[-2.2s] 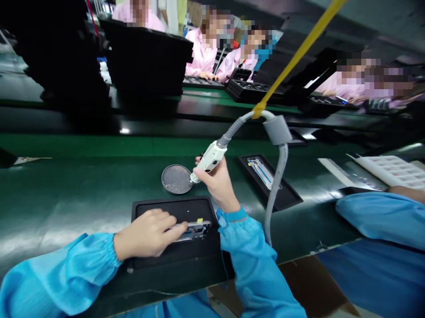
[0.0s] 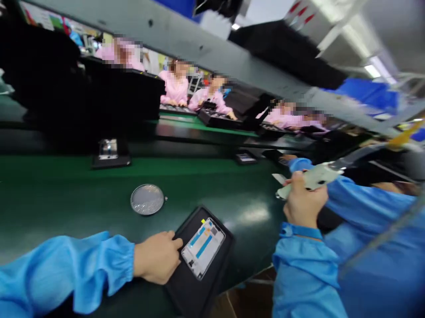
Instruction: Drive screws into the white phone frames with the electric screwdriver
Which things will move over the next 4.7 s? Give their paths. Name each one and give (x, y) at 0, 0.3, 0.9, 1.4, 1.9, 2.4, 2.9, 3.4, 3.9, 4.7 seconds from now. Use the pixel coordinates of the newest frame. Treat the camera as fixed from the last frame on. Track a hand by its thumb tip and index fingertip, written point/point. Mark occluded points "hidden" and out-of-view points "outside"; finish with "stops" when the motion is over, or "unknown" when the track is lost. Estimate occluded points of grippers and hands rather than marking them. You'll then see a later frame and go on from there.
white electric screwdriver: (309, 180) (256, 167) (150, 178) (151, 179) (151, 182) (152, 179) (151, 177) (151, 178) (173, 182) (161, 210)
black foam tray: (199, 261) (148, 274) (137, 263) stops
white phone frame: (203, 247) (153, 261) (145, 255) stops
left hand: (180, 264)/(171, 264) (125, 255)/(118, 264) (129, 247)/(125, 248) (128, 246)/(124, 248) (127, 247)/(124, 247) (124, 245)/(121, 248) (124, 242)/(121, 247) (123, 242)/(122, 246) (130, 255)/(132, 250) (139, 275)/(143, 257)
right hand: (293, 171)/(300, 175) (238, 161)/(246, 166) (134, 186)/(138, 179) (134, 186)/(139, 180) (135, 187)/(140, 180) (136, 185)/(138, 178) (134, 184)/(135, 178) (133, 185)/(135, 182) (155, 190)/(157, 182) (152, 219)/(150, 209)

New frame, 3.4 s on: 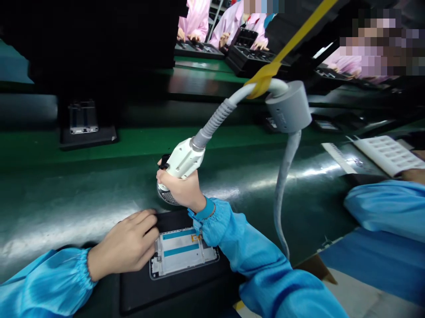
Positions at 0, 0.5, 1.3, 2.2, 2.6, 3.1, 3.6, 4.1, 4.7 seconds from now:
white electric screwdriver: (182, 163) (248, 184) (232, 233) (230, 234) (273, 241) (289, 244) (287, 253) (271, 168) (262, 160)
left hand: (154, 237)/(153, 238) (164, 252)/(165, 245) (178, 272)/(178, 251) (177, 270)/(178, 251) (178, 270)/(180, 252) (177, 271)/(180, 254) (190, 247)/(191, 248) (202, 185)/(196, 181) (173, 200)/(174, 188)
right hand: (157, 173)/(159, 167) (199, 188)/(202, 176) (195, 227)/(193, 216) (197, 228)/(194, 216) (253, 229)/(247, 210) (279, 227)/(289, 210) (254, 237)/(249, 219) (248, 165)/(249, 164) (242, 163)/(244, 156)

